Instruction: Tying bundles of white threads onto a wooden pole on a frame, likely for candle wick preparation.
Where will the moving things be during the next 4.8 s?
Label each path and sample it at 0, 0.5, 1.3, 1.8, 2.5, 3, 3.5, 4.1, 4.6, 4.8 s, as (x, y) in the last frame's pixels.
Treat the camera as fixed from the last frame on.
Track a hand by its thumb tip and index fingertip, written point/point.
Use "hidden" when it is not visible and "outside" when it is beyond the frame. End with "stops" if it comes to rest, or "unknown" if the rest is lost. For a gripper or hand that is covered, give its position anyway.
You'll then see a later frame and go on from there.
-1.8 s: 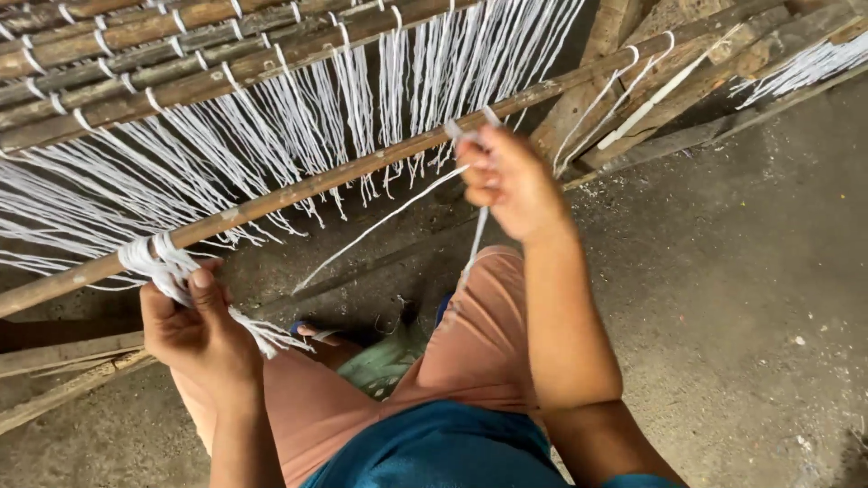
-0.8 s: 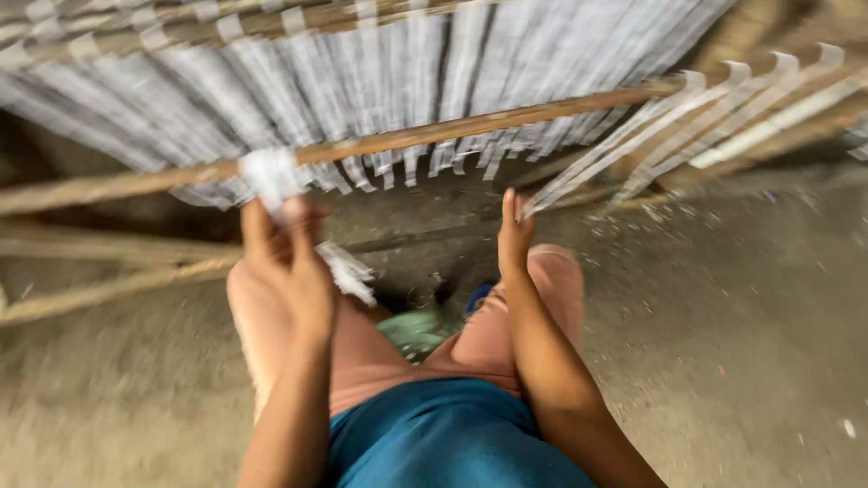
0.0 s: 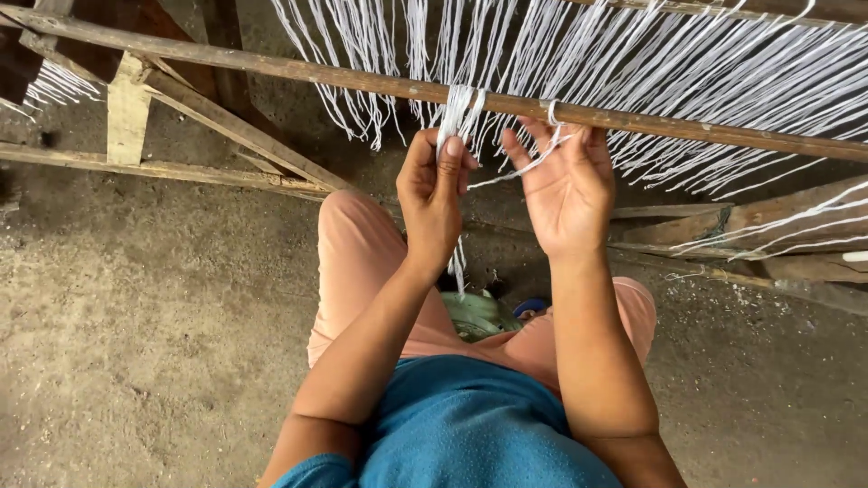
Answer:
bundle of white threads: (457, 122) (458, 123) (427, 138) (435, 136) (463, 120) (460, 117) (462, 117) (442, 121) (443, 125) (454, 116)
left hand: (452, 141)/(465, 145) (456, 149)/(467, 148) (447, 143)/(451, 157) (447, 144)/(454, 149) (455, 145)/(459, 141) (447, 145)/(457, 139) (452, 151)/(465, 149) (445, 151)/(458, 144) (441, 158)/(454, 154) (439, 144)/(450, 129)
right hand: (580, 135)/(576, 118) (509, 124)/(506, 124) (787, 175)/(722, 185) (728, 188)/(651, 191) (496, 173)/(478, 171) (516, 149)/(509, 149) (514, 113)/(517, 123) (661, 143)/(614, 154) (569, 187)/(545, 200) (492, 251)/(509, 258)

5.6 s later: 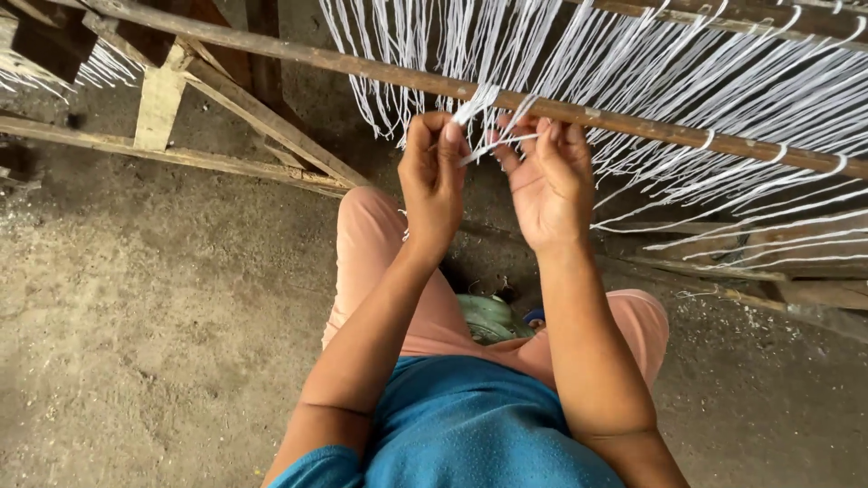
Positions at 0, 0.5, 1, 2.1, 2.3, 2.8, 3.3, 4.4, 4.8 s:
bundle of white threads: (471, 111) (472, 133) (452, 118) (450, 125) (455, 121) stops
left hand: (450, 129)/(462, 129) (462, 169)/(466, 169) (448, 139)/(453, 144) (444, 156)/(461, 156) (438, 153)/(456, 141) (435, 141)/(443, 139) (422, 140)/(435, 140) (438, 153)/(453, 140) (440, 106)/(454, 108)
right hand: (548, 126)/(541, 124) (462, 166)/(469, 153) (528, 166)/(532, 141) (606, 152)/(536, 158) (503, 203)/(498, 213) (472, 146)/(465, 135) (485, 137)/(486, 132) (457, 120)/(453, 123) (485, 110)/(483, 104)

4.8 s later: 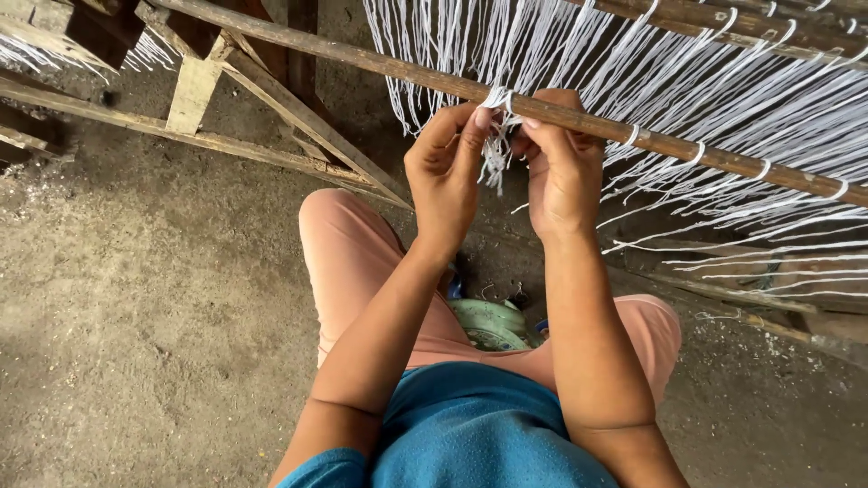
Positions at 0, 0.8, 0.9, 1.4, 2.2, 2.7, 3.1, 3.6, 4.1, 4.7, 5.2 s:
bundle of white threads: (495, 129) (479, 137) (477, 138) (428, 110) (424, 109) (421, 106) (390, 88) (363, 94) (318, 68) stops
left hand: (485, 118)/(498, 120) (488, 161)/(489, 157) (486, 163)/(486, 157) (436, 137)/(442, 140) (425, 140)/(435, 132) (399, 137)/(407, 124) (359, 113)/(367, 107) (345, 122)/(353, 119) (303, 84)/(316, 90) (298, 73)/(306, 79) (319, 85)/(325, 91)
right hand: (529, 123)/(527, 117) (521, 133)/(518, 129) (477, 159)/(487, 146) (483, 176)/(491, 106) (536, 138)/(482, 161) (450, 286)/(463, 290) (420, 108)/(413, 96) (371, 103)/(374, 96) (389, 89)/(358, 103) (363, 88)/(352, 108) (413, 94)/(377, 109)

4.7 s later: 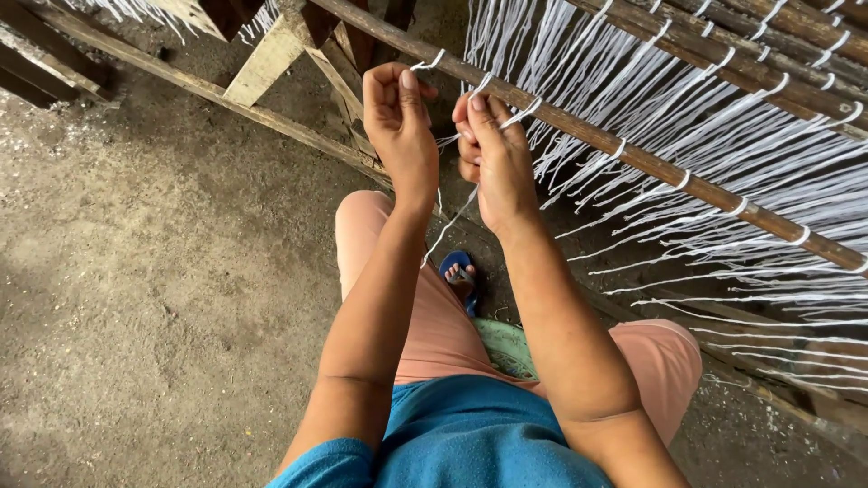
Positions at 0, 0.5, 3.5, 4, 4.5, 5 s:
bundle of white threads: hidden hidden hidden hidden (636, 290) (645, 230)
left hand: (408, 75)/(414, 82) (424, 90)/(428, 96) outside unknown
right hand: (471, 102)/(454, 118) (519, 117)/(477, 124) unknown

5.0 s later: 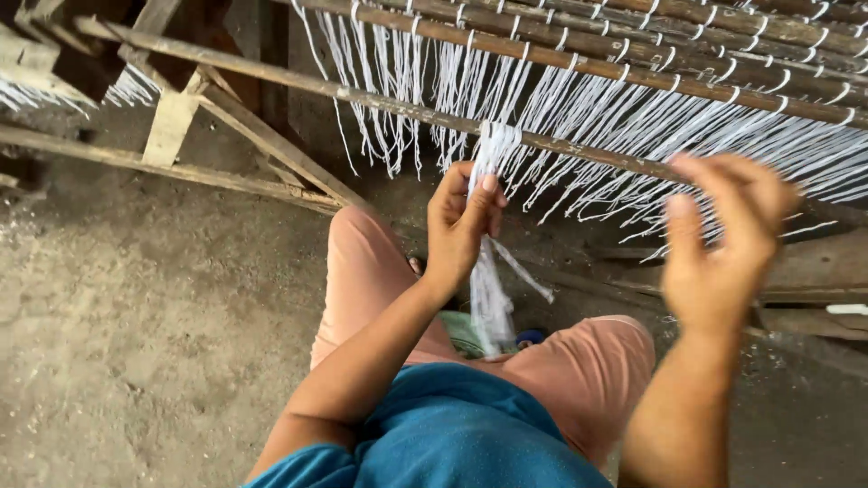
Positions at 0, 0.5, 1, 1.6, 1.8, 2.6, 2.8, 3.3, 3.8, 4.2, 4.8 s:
bundle of white threads: (488, 176) (489, 171) (491, 161) (473, 164) (456, 157) (441, 161) (443, 164) (478, 151) (480, 151) (481, 156) (481, 166)
left hand: (491, 178)/(496, 175) (495, 185)/(500, 182) (496, 178)/(501, 180) (479, 179)/(486, 176) (464, 178)/(470, 176) (452, 176)/(455, 174) (453, 182)/(457, 178) (474, 169)/(482, 169) (474, 173)/(482, 163) (477, 170)/(485, 171) (477, 190)/(487, 193)
right hand: (660, 189)/(657, 164) (518, 161)/(515, 162) (521, 164)/(521, 162) (554, 163)/(547, 178) (671, 189)/(636, 195) outside outside (545, 263)/(542, 267) (498, 148)/(497, 152) (530, 153)/(523, 157) (532, 184)/(525, 171)

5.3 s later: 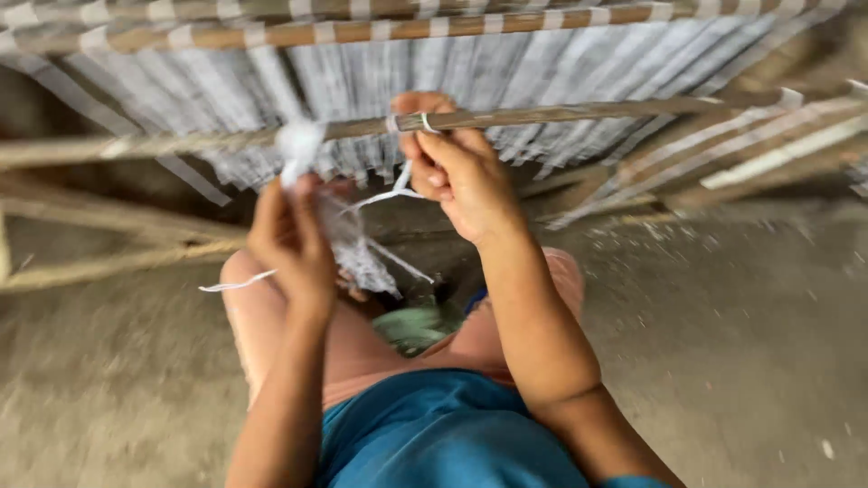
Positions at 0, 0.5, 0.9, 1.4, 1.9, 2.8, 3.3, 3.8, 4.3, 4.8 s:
bundle of white threads: (298, 160) (291, 165) (299, 170) (327, 155) (328, 156) (313, 149) (317, 153) (286, 149) (280, 159) (297, 153)
left hand: (300, 186)/(320, 191) (303, 189)/(311, 195) (314, 189)/(321, 191) (341, 182)/(337, 176) (337, 181)/(332, 171) (310, 171)/(332, 176) (314, 179)/(334, 179) (284, 170)/(298, 170) (288, 170)/(304, 173) (297, 172)/(312, 168)
right hand: (415, 141)/(407, 129) (679, 119)/(646, 145) (674, 130)/(620, 149) (427, 257)/(430, 264) (363, 143)/(358, 143) (387, 205)/(379, 203) (379, 229)/(368, 213) (421, 124)/(418, 114) (607, 113)/(562, 132) (460, 213)/(464, 218)

